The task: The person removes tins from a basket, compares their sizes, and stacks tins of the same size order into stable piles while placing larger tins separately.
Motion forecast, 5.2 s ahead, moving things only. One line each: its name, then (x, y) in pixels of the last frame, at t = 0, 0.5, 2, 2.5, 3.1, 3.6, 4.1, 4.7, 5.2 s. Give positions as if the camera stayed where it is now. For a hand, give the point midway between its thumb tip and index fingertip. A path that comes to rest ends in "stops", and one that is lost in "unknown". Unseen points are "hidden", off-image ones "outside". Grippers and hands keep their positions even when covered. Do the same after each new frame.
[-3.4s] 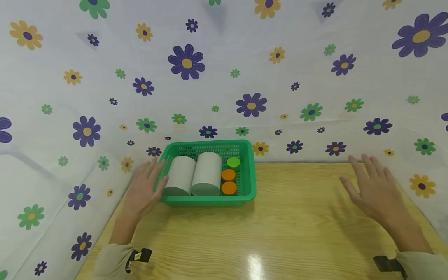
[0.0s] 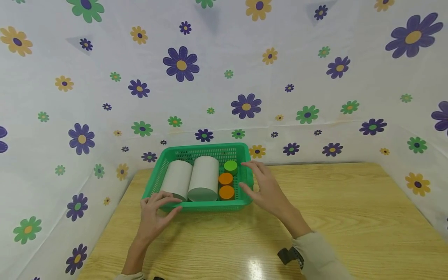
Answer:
small round orange tin: (226, 193) (226, 193) (224, 193) (223, 194) (223, 193) (224, 189) (227, 186) (230, 186) (241, 185)
right hand: (241, 173) (230, 178) (220, 192) (221, 194) (221, 193) (221, 190) (223, 185) (226, 184) (236, 183)

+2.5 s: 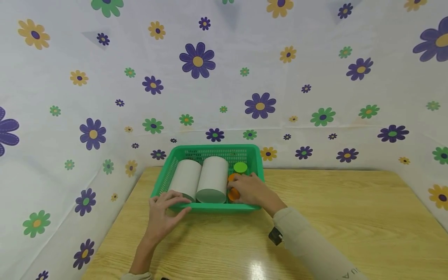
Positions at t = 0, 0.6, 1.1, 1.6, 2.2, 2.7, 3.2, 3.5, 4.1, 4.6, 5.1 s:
small round orange tin: (234, 194) (234, 194) (235, 190) (239, 186) (243, 186) (255, 186) (267, 182) (276, 180) (293, 178) (300, 181) (304, 185)
right hand: (232, 195) (232, 194) (232, 190) (235, 185) (239, 184) (249, 184) (263, 180) (273, 178) (289, 175) (295, 177) (299, 182)

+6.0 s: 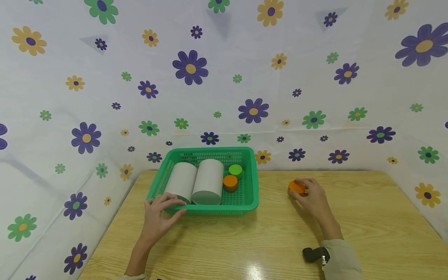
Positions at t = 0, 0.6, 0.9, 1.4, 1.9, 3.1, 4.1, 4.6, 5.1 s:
right hand: (292, 185) (293, 179) (293, 175) (276, 173) (249, 174) (228, 178) (226, 181) stops

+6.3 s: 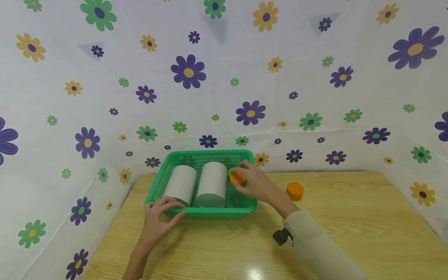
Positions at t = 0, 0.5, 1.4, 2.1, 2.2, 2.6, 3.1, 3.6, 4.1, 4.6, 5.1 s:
small round orange tin: (237, 178) (242, 179) (260, 181) (278, 180) (279, 179) (288, 179) (294, 179) (297, 181) stops
right hand: (233, 178) (238, 179) (256, 180) (274, 179) (277, 179) (284, 177) (291, 177) (293, 178) (294, 181) stops

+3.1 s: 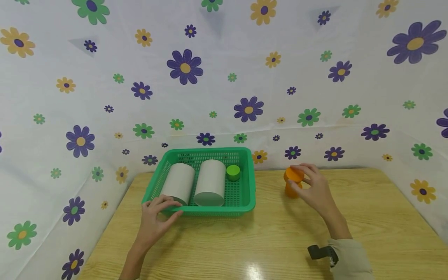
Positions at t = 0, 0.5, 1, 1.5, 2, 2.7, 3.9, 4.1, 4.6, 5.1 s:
right hand: (290, 174) (292, 175) (293, 178) (292, 179) (291, 179) (291, 171) (252, 173) (244, 171) (235, 169) (232, 170)

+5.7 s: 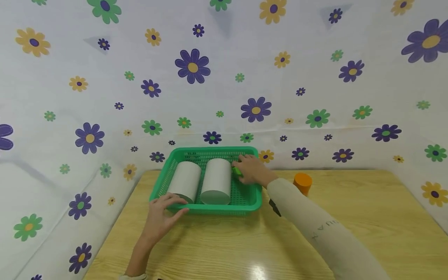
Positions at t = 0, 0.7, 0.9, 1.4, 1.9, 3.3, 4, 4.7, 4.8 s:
small round green tin: (237, 171) (236, 172) (236, 172) (235, 170) (235, 168) (250, 170) (265, 176) (289, 174) (292, 173)
right hand: (236, 171) (234, 170) (235, 170) (233, 169) (233, 167) (244, 169) (260, 174) (284, 172) (288, 171)

